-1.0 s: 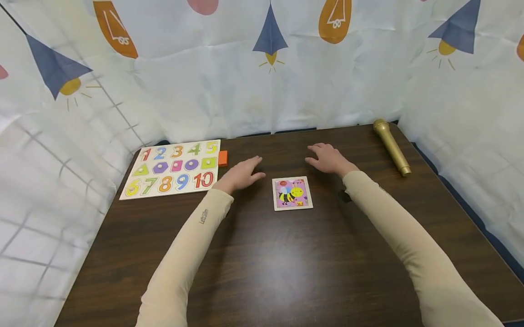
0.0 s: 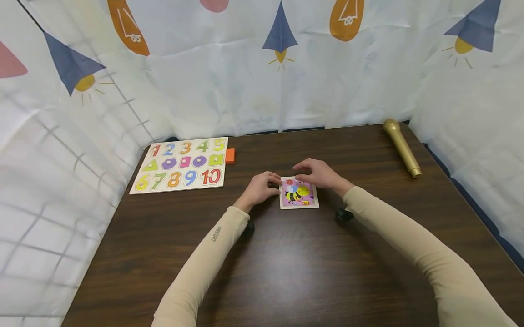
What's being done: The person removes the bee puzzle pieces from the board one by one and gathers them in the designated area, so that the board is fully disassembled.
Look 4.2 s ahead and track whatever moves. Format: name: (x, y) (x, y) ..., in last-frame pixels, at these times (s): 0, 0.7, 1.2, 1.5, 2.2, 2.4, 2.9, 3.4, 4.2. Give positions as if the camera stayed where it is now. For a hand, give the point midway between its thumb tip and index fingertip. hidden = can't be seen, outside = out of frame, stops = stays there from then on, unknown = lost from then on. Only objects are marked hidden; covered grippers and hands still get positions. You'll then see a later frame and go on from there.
right hand: (288, 175) (283, 179) (280, 180) stops

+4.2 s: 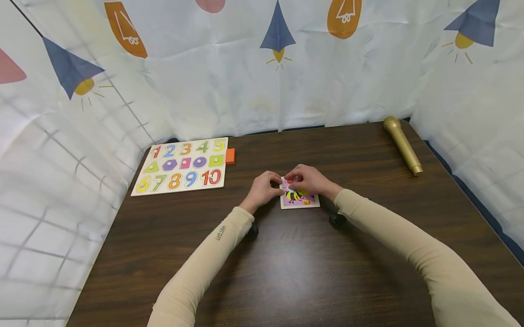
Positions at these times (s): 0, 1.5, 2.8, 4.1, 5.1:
pink corner puzzle piece with red spot: (287, 181) (297, 169) (331, 156) hidden (331, 156)
right hand: (280, 184) (293, 168) (328, 155) (306, 164) (286, 183)

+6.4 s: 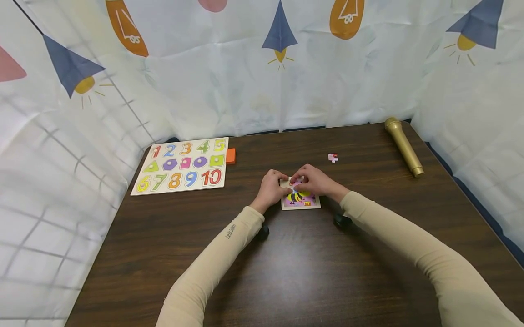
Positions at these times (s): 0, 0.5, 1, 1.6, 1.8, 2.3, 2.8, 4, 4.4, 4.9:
pink edge puzzle piece with tabs: (298, 182) (298, 182) (298, 181) (298, 181) (298, 181) (298, 180) (299, 176) (346, 157) stops
right hand: (286, 187) (286, 187) (286, 186) (287, 186) (287, 186) (287, 183) (289, 179) (340, 155) stops

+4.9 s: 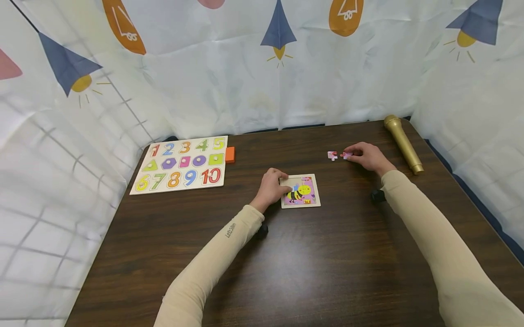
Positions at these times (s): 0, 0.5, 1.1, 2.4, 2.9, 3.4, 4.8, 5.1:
right hand: (341, 154) (341, 153) (341, 153) (300, 184) (297, 183) stops

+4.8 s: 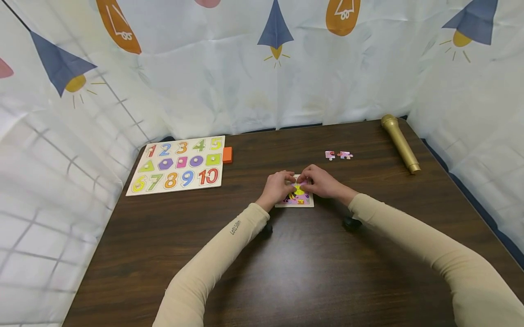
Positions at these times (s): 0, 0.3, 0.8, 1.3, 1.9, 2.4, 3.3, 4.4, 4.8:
pink corner puzzle piece with yellow tab: (305, 181) (304, 180) (304, 181) (305, 181) (304, 182) (304, 181) (308, 176) (358, 154) (361, 156)
right hand: (293, 186) (293, 186) (293, 186) (294, 186) (294, 186) (294, 185) (299, 180) (351, 154) (353, 156)

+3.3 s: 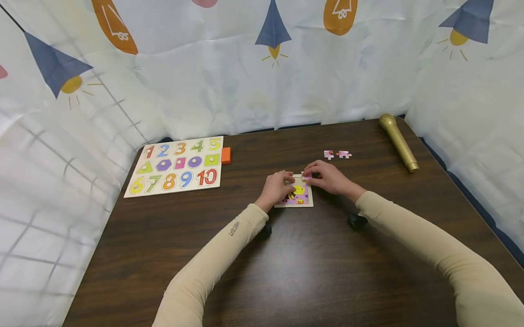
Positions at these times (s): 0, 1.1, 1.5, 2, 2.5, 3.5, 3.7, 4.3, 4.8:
pink corner puzzle piece with yellow tab: (307, 176) (357, 153) stops
right hand: (298, 180) (349, 154) (352, 155) (352, 155) (352, 156) (352, 156) (352, 155) (319, 162) (290, 187)

